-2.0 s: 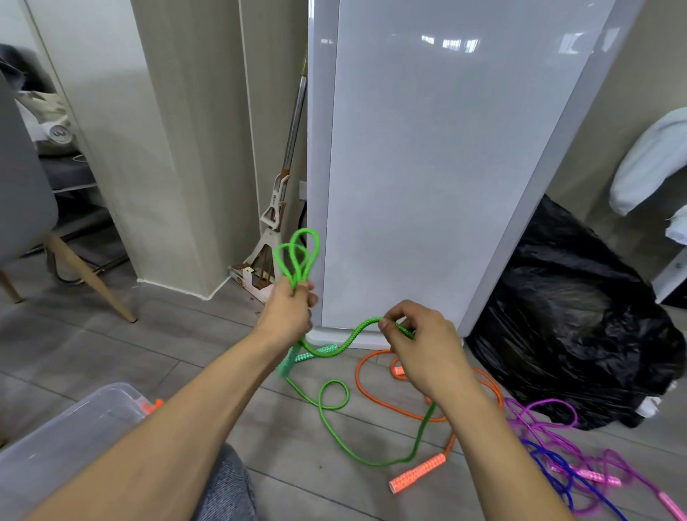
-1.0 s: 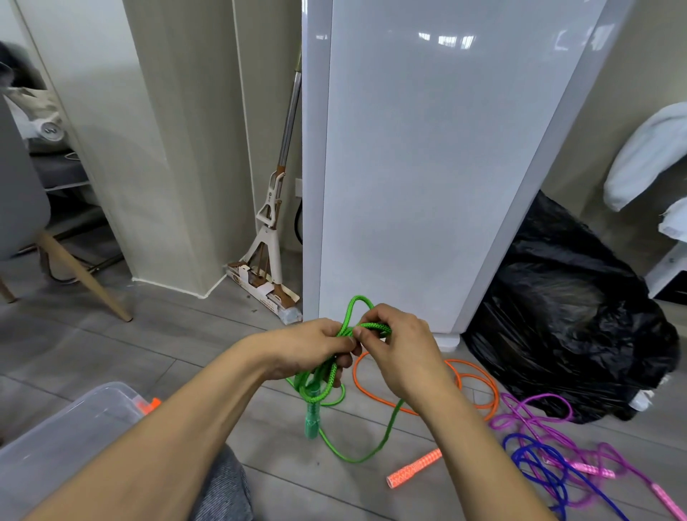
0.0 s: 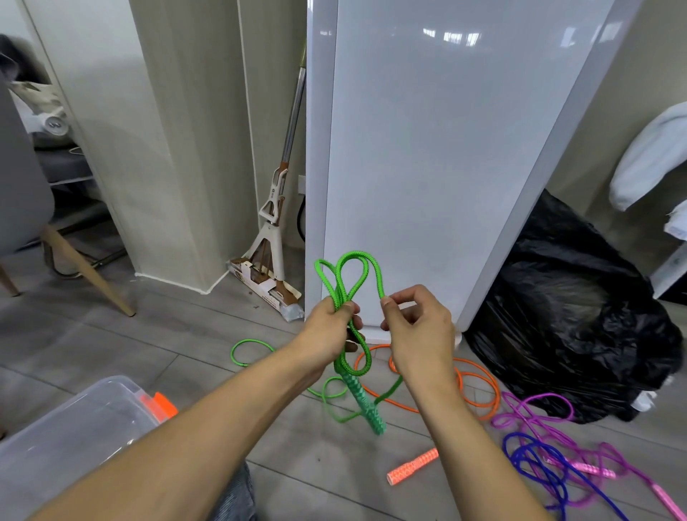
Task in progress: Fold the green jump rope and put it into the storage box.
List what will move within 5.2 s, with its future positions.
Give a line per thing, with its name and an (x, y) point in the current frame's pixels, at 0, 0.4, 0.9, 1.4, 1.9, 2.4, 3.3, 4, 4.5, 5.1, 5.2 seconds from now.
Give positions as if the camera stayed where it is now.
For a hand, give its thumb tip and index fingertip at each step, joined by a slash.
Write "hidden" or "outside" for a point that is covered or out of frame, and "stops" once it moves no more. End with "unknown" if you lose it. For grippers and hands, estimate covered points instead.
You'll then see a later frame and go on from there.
green jump rope: (346, 322) (346, 302) (305, 306) (323, 316) (354, 311) (292, 274) (350, 321) (302, 306) (349, 302) (352, 315) (348, 307)
left hand: (348, 303)/(356, 311) (352, 302)/(355, 315) (296, 282)/(298, 278) (331, 287)/(335, 297) (370, 314)/(366, 323) (294, 271)/(296, 286) (354, 302)/(369, 306) (291, 269)/(292, 275) (361, 299)/(364, 306) (362, 320)/(358, 324) (357, 307)/(350, 314)
right hand: (386, 298)/(387, 305) (368, 315)/(369, 308) (359, 338)/(347, 345) (377, 312)/(376, 321) (373, 308)/(374, 320) (394, 323)/(393, 333) (364, 304)/(363, 304) (373, 361)/(368, 380) (383, 310)/(377, 320) (376, 313)/(381, 320) (383, 307)/(382, 315)

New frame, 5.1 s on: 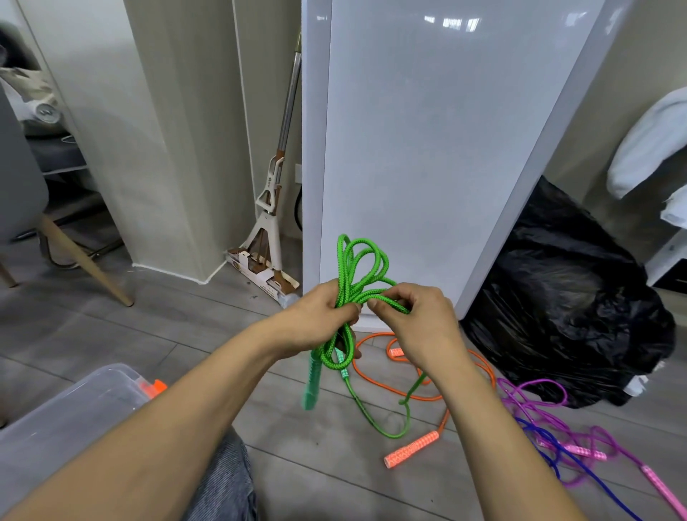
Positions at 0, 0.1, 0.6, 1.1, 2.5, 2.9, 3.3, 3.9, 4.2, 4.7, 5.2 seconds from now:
green jump rope: (348, 301) (344, 292) (287, 260) (345, 283) (343, 284) (351, 303) (352, 318) (397, 307) (350, 267) (381, 341) (334, 286)
left hand: (358, 306)/(354, 309) (353, 292)/(347, 300) (295, 265)/(299, 266) (353, 287)/(362, 291) (357, 286)/(364, 284) (360, 309)/(359, 309) (333, 329)/(331, 321) (379, 316)/(384, 314) (346, 270)/(342, 265) (368, 345)/(377, 333) (334, 294)/(318, 281)
right hand: (372, 298)/(377, 305) (379, 292)/(378, 300) (432, 299)/(426, 297) (364, 289)/(361, 292) (373, 295)/(369, 306) (373, 295)/(370, 306) (369, 325)/(367, 321) (409, 302)/(400, 306) (376, 315)/(356, 322) (394, 304)/(401, 299) (370, 335)/(356, 343)

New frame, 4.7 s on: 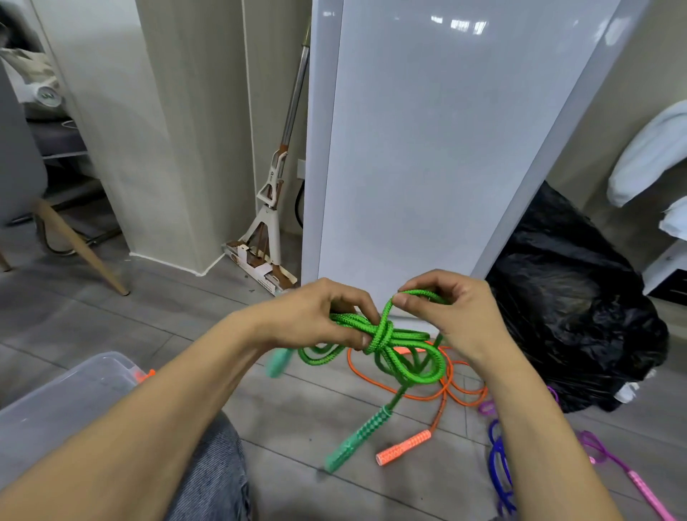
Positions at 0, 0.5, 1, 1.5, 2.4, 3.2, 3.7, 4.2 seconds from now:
green jump rope: (381, 337) (336, 281) (372, 334) (328, 255) (344, 257) (334, 238) (330, 235) (327, 246)
left hand: (368, 341)/(377, 329) (335, 290)/(320, 276) (367, 340)/(369, 323) (336, 275)/(335, 262) (349, 272)/(353, 267) (340, 248)/(348, 248) (337, 245)/(336, 235) (338, 251)/(342, 245)
right hand: (396, 301)/(403, 297) (370, 331)/(355, 339) (382, 314)/(388, 313) (391, 351)/(391, 357) (425, 258)/(428, 274) (398, 289)/(398, 299) (393, 275)/(391, 285) (413, 254)/(413, 262)

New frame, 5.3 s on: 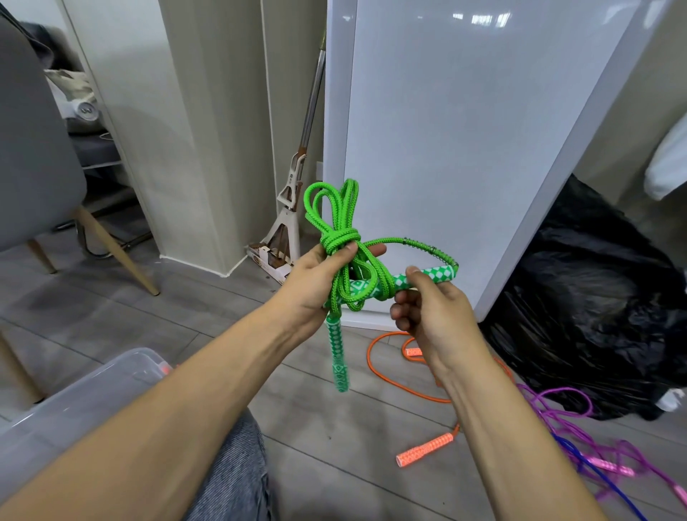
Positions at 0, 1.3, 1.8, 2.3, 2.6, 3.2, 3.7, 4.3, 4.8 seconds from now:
green jump rope: (341, 242) (315, 258) (264, 283) (260, 294) (297, 271) (290, 297) (132, 356) (92, 430) (125, 443)
left hand: (355, 246)/(361, 244) (316, 228)/(332, 237) (266, 248)/(256, 258) (257, 250)/(252, 258) (308, 253)/(302, 251) (293, 321)/(302, 268) (130, 386)/(126, 347) (110, 463)/(71, 460) (154, 473)/(117, 460)
right hand: (407, 269)/(409, 283) (307, 336)/(329, 309) (319, 367)/(335, 354) (364, 398)/(364, 369) (390, 349)/(394, 324) (337, 324)/(333, 291) (198, 367)/(183, 345) (151, 419)/(129, 399) (152, 421)/(144, 405)

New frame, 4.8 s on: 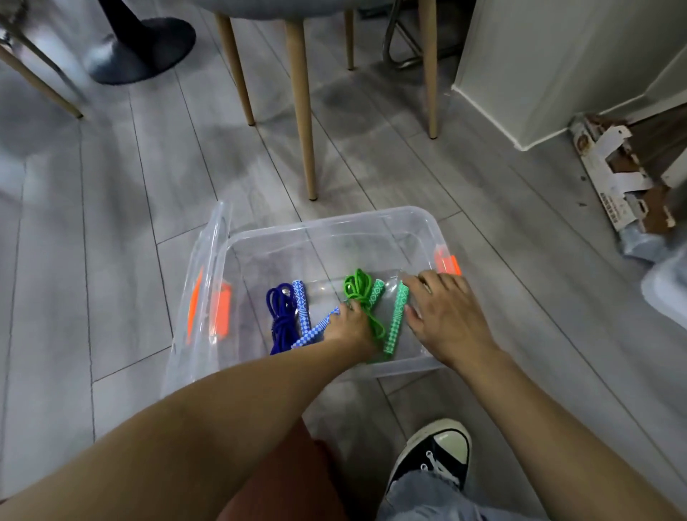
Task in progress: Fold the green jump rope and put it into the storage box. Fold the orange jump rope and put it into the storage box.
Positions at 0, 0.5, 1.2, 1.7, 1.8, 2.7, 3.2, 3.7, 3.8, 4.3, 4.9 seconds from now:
green jump rope: (372, 304) (360, 289) (326, 297) (324, 304) stops
left hand: (381, 344)/(356, 304) (374, 337)/(377, 316) (349, 331)/(347, 305) (442, 308)/(451, 280) (491, 309)/(502, 276) unknown
right hand: (410, 310)/(408, 285) (422, 311)/(416, 290) (431, 315)/(425, 287) (507, 321)/(510, 283) (557, 330)/(565, 285) unknown

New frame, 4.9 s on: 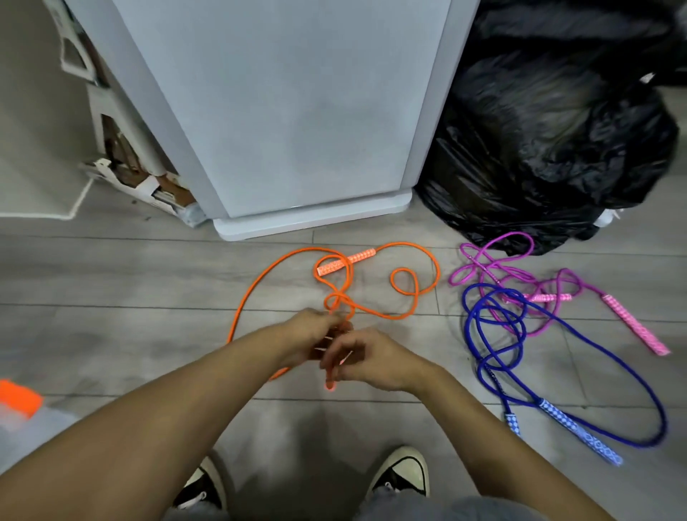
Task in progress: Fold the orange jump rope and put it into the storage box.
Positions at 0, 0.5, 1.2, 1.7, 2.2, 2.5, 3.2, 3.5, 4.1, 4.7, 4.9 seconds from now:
orange jump rope: (343, 292) (320, 308) (254, 316) (335, 323) (303, 329) (283, 349) (367, 308) (330, 305) (326, 301) (275, 305) (251, 328)
left hand: (343, 318)/(348, 332) (303, 328)/(298, 343) (224, 243)/(184, 277) outside (44, 85)/(63, 155) (91, 105)/(103, 179) outside/(31, 193) (25, 172)/(56, 180) (129, 219)/(153, 262) (59, 168)/(102, 181) (66, 159)/(121, 167)
right hand: (340, 368)/(330, 359) (363, 290)/(357, 299) (393, 278)/(387, 261) (293, 278)/(312, 305) (154, 175)/(160, 50) (121, 105)/(115, 122) (259, 145)/(263, 172) (253, 141)/(207, 148) (363, 35)/(347, 20) (158, 163)/(134, 133) (98, 180)/(82, 172)

